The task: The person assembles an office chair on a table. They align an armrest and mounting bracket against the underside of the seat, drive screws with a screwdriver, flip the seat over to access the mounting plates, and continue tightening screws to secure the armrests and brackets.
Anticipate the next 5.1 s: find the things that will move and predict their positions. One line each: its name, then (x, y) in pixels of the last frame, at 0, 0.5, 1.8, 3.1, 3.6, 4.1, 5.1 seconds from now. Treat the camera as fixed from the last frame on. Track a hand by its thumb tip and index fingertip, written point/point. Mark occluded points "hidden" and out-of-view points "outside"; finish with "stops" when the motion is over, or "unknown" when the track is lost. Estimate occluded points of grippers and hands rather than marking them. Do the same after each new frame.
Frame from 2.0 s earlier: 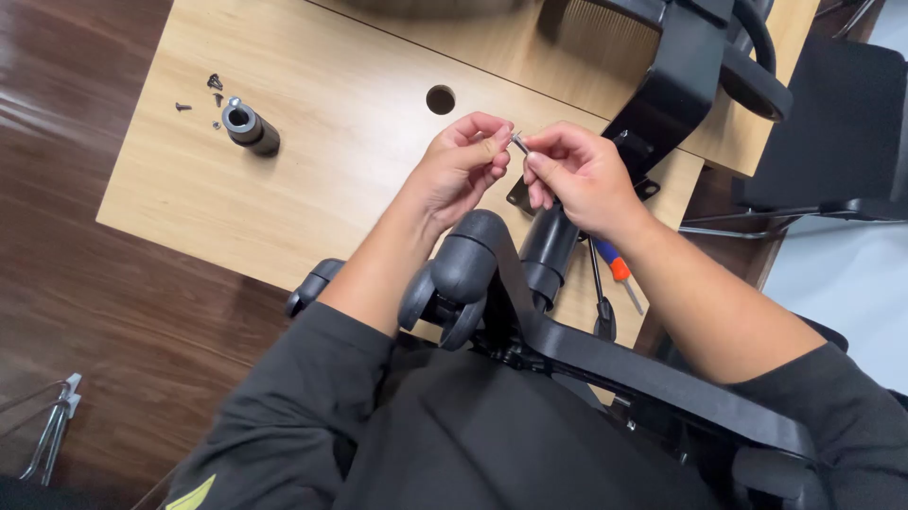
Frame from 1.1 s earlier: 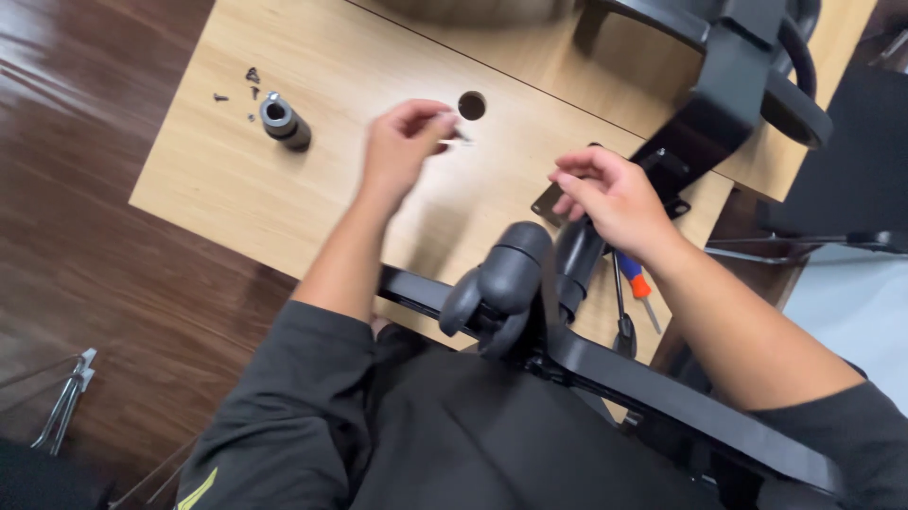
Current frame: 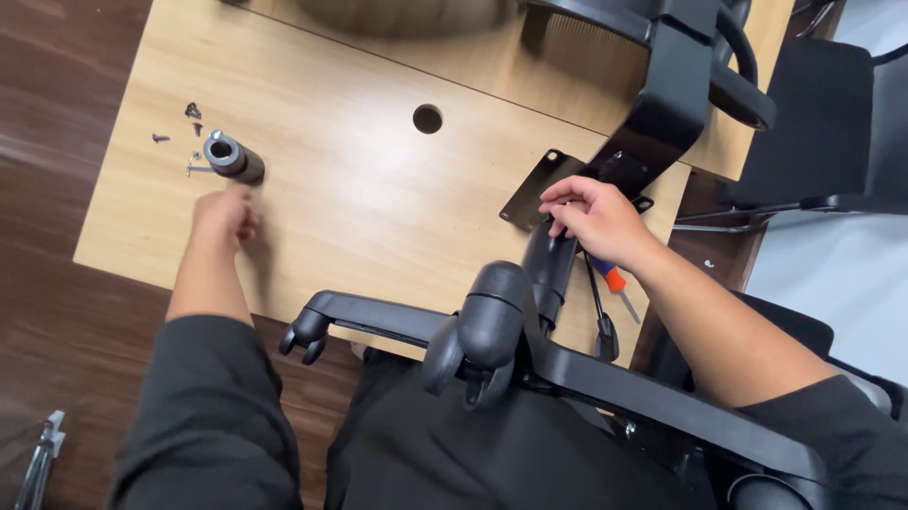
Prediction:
black wheeled chair base with seat mechanism: (539, 312) (539, 312) (491, 351) (657, 297) (853, 116) outside outside
black mesh backrest with metal bracket: (681, 35) (733, 37) (844, 39) outside hidden outside outside
black plastic bracket cover: (690, 14) (737, 12) outside outside outside outside outside
left hand: (246, 189)/(253, 198) (564, 239)/(522, 212) (508, 278)/(493, 243) (713, 70)/outside outside outside (659, 16)/outside
right hand: (555, 208)/(545, 201) (720, 85)/(672, 79) (798, 66)/(737, 43) outside outside outside outside

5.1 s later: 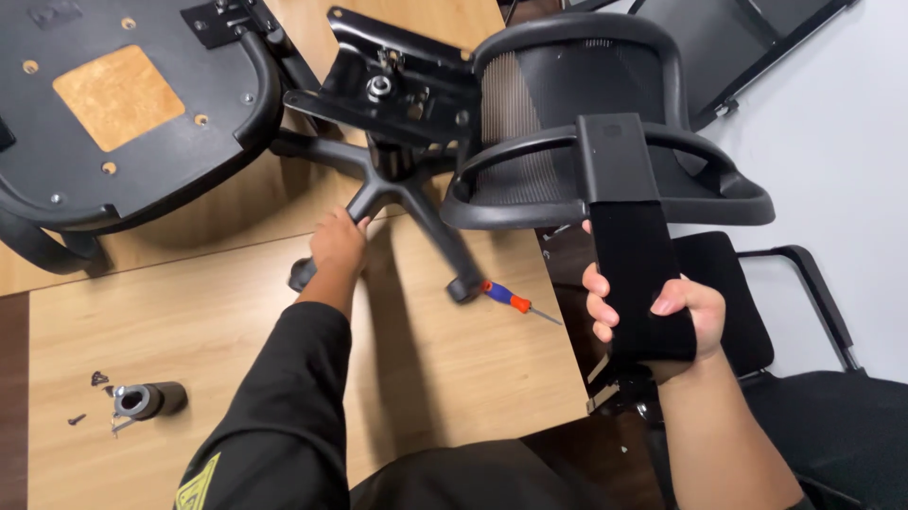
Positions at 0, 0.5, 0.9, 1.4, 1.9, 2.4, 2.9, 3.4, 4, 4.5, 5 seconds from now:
black wheeled chair base with seat mechanism: (390, 177) (389, 135) (399, 113) (389, 90) (386, 224) stops
black mesh backrest with metal bracket: (603, 142) (595, 159) (575, 176) (495, 203) (383, 292) (386, 324) (398, 315) (379, 320) (379, 308) (372, 294) (353, 306)
black plastic bracket cover: (617, 159) (606, 177) (586, 188) (497, 220) (355, 335) (366, 371) (398, 386) (383, 387) (361, 344) (355, 328) (324, 347)
left hand: (368, 221)/(342, 221) (406, 212)/(390, 199) (352, 218)/(337, 192) (347, 241)/(338, 230) (359, 406)/(405, 390) (389, 443)/(400, 443) (406, 458)/(412, 458) (398, 466)/(409, 461) (371, 417)/(385, 427) (356, 400)/(370, 412) (333, 426)/(345, 437)
right hand: (670, 307)/(589, 223) (657, 328)/(581, 242) (645, 339)/(566, 255) (570, 371)/(485, 290) (425, 465)/(355, 402) (401, 500)/(355, 449) (405, 495)/(408, 475) (402, 482)/(400, 474) (376, 424)/(371, 423) (374, 404)/(401, 401) (329, 393)/(314, 328)

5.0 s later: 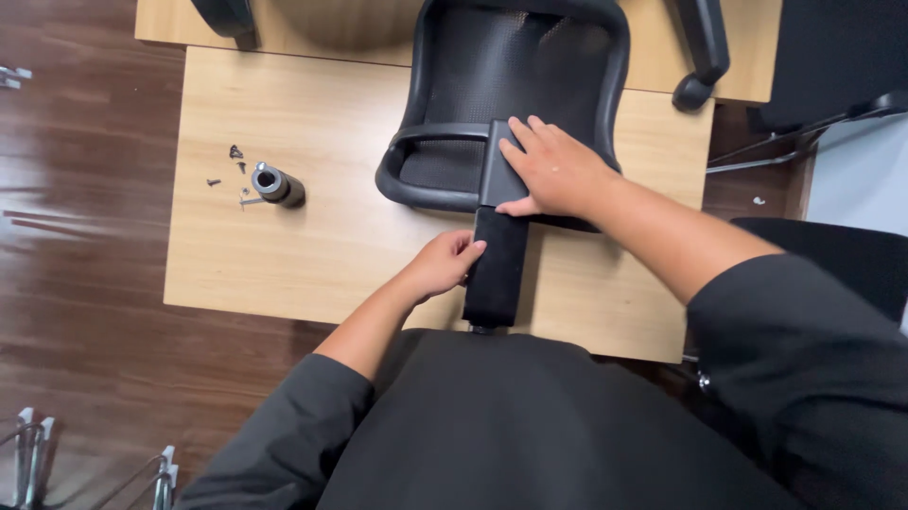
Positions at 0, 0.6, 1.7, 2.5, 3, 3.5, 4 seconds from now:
black mesh backrest with metal bracket: (511, 120) (531, 138) stops
black plastic bracket cover: (504, 164) (540, 186) (527, 177) (504, 131) (361, 172) (337, 261) (339, 266)
orange and blue screwdriver: (693, 233) (693, 233) (693, 233) (693, 233) (670, 244) (695, 203) (701, 170)
black gas lift cylinder: (278, 187) (278, 187) (278, 187) (278, 187) (278, 187) (278, 187) (284, 227)
left hand: (484, 244)/(487, 256) (538, 229)/(576, 157) (537, 235)/(552, 219) (485, 144)/(520, 114) (334, 199)/(314, 184) (313, 278)/(304, 272) (327, 224)/(282, 200)
right hand: (505, 217)/(509, 141) (560, 199)/(558, 198) (551, 191)/(549, 207) (597, 172)/(595, 181) (655, 211)/(671, 200) (712, 162)/(725, 149) (753, 123)/(775, 92)

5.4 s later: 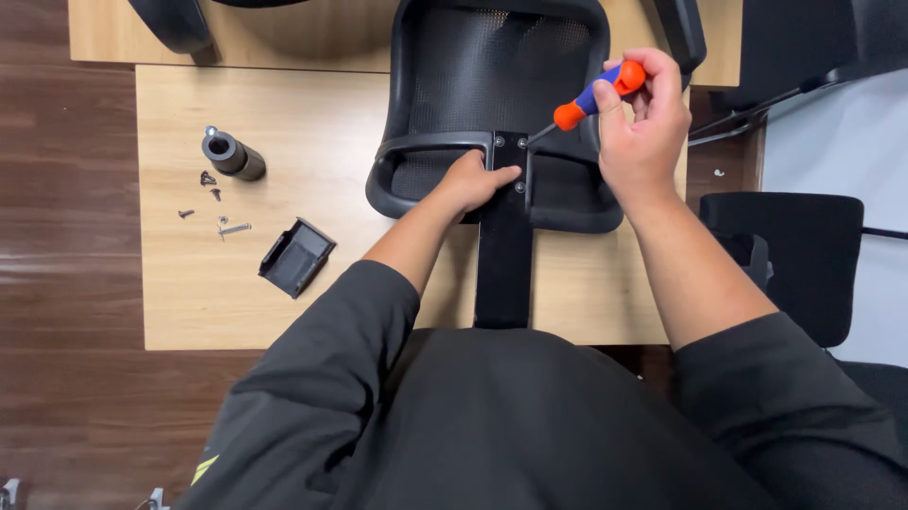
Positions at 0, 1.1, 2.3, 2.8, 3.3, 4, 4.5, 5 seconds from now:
orange and blue screwdriver: (579, 109) (561, 114) (550, 130) (565, 114) (565, 111) (561, 119) (566, 119) (550, 127)
right hand: (599, 87)/(626, 56) (563, 89)/(586, 64) (560, 122)/(564, 98) (573, 86)/(589, 68) (576, 75)/(597, 62) (573, 92)/(587, 71) (580, 87)/(601, 74) (551, 110)/(561, 89)

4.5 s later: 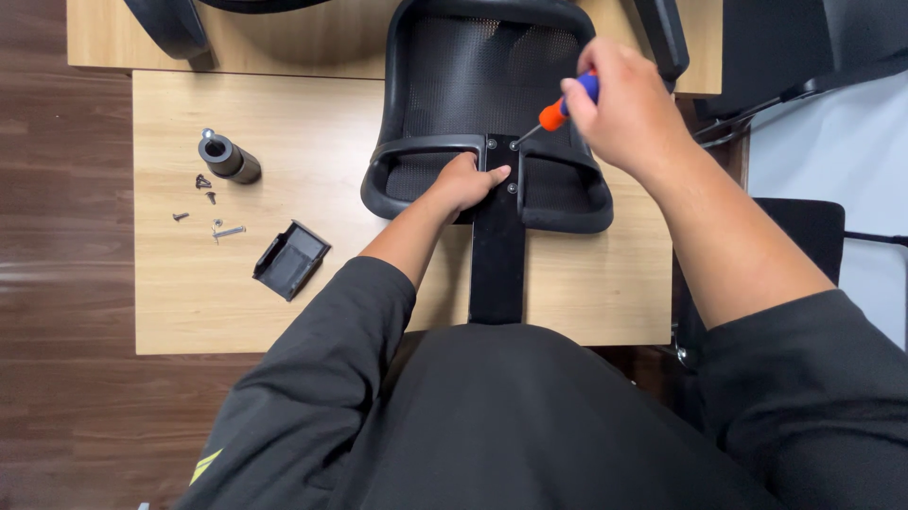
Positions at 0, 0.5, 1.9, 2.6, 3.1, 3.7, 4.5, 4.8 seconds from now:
orange and blue screwdriver: (558, 113) (541, 120) (544, 117) (543, 114) (548, 111) (548, 112) (587, 112) (571, 129)
short dark screw: (514, 144) (515, 149) (509, 149) (514, 149) (519, 145) (532, 154) (539, 139) (448, 170)
left hand: (506, 169)/(494, 166) (506, 170)/(495, 168) (507, 171)/(493, 167) (508, 173)/(491, 164) (508, 173)/(491, 167) (513, 176)/(491, 167) (524, 135)/(516, 123) (433, 119)/(426, 114)
right hand: (570, 83)/(591, 70) (542, 106)/(552, 85) (554, 112)/(543, 66) (551, 90)/(550, 77) (548, 97)/(551, 68) (552, 115)/(546, 74) (604, 107)/(614, 87) (593, 123)/(602, 107)

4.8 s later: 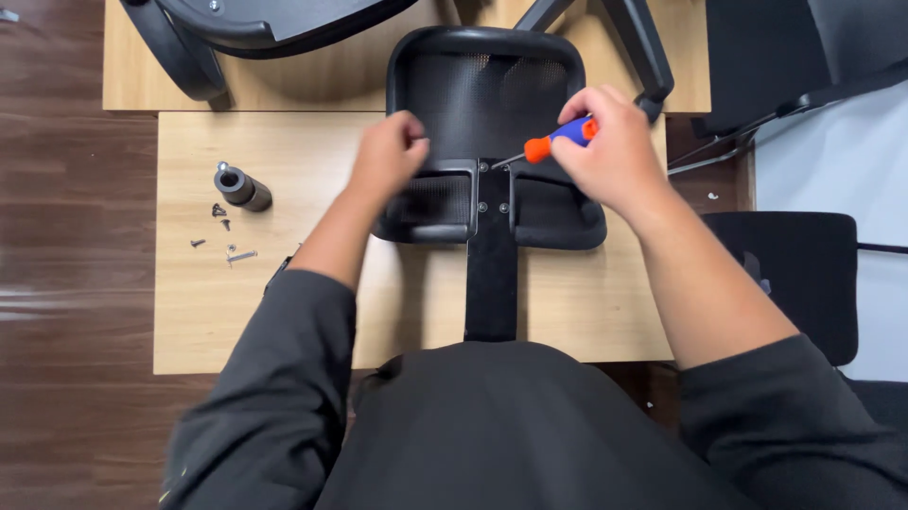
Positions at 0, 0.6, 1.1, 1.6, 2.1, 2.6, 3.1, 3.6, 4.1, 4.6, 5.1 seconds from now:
orange and blue screwdriver: (545, 146) (519, 144) (507, 147) (491, 148) (484, 149) (496, 155) (483, 143) (487, 141) (491, 147) (484, 150) (478, 138)
short dark screw: (429, 187) (310, 234) (242, 261) (246, 259) (225, 271) stops
left hand: (423, 142)/(416, 137) (282, 250)/(274, 254) (246, 263)/(239, 264) (244, 265)/(237, 259) (411, 193)/(401, 174) (496, 200)/(462, 149) stops
right hand: (564, 140)/(571, 125) (534, 137)/(539, 120) (521, 144)/(529, 125) (489, 130)/(514, 119) (482, 122)/(498, 111) (480, 118)/(504, 99) (487, 135)/(480, 97) (491, 124)/(495, 96) (483, 107)/(504, 101) (475, 137)/(480, 101) (494, 131)/(480, 102)

